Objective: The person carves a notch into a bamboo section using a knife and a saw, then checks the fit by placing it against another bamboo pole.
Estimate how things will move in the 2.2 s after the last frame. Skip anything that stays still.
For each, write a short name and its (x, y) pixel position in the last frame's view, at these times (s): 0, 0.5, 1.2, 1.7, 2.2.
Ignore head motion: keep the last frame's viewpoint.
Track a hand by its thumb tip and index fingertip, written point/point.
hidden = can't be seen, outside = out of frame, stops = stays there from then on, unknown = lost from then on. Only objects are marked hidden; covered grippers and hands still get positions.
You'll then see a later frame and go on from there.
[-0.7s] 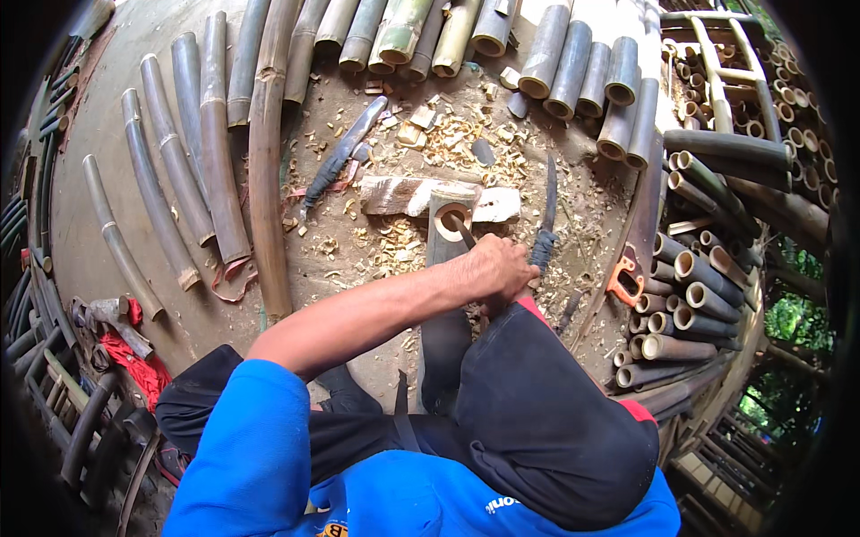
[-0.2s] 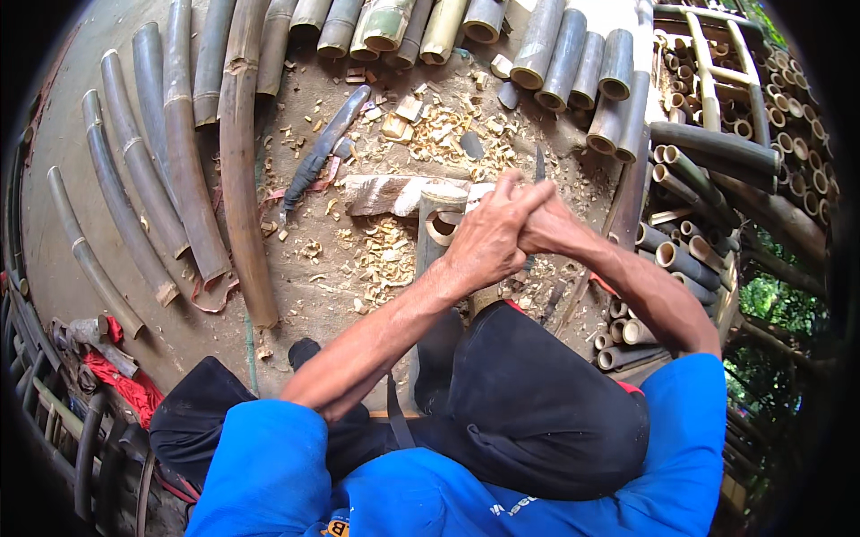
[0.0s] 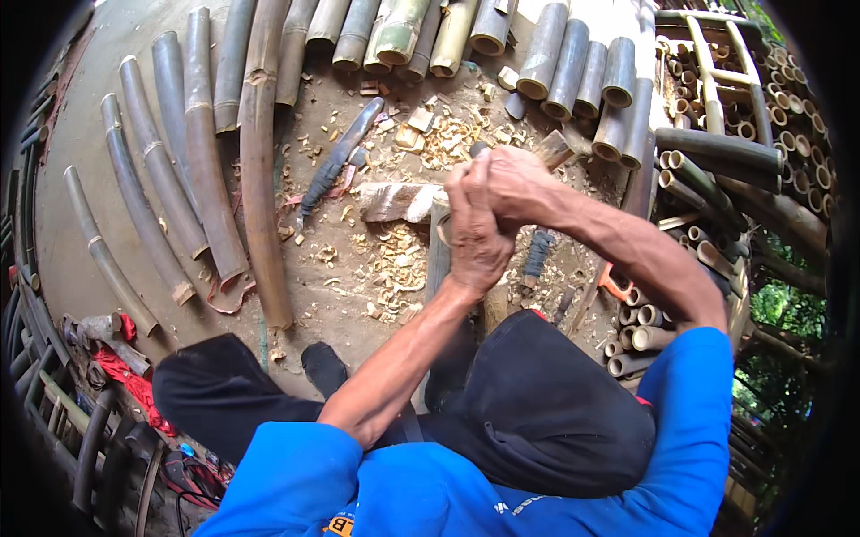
carving knife with dark wrapped handle: (457, 233) (455, 247) (411, 286) (412, 285) (430, 291)
left hand: (518, 209)/(489, 151) (486, 305)/(538, 254) (370, 306)/(374, 285) (366, 308)/(370, 286) (434, 346)/(417, 320)
right hand: (478, 197)/(479, 189) (466, 287)/(466, 265) (441, 259)/(416, 269) (440, 259)/(415, 269) (432, 265)/(426, 281)

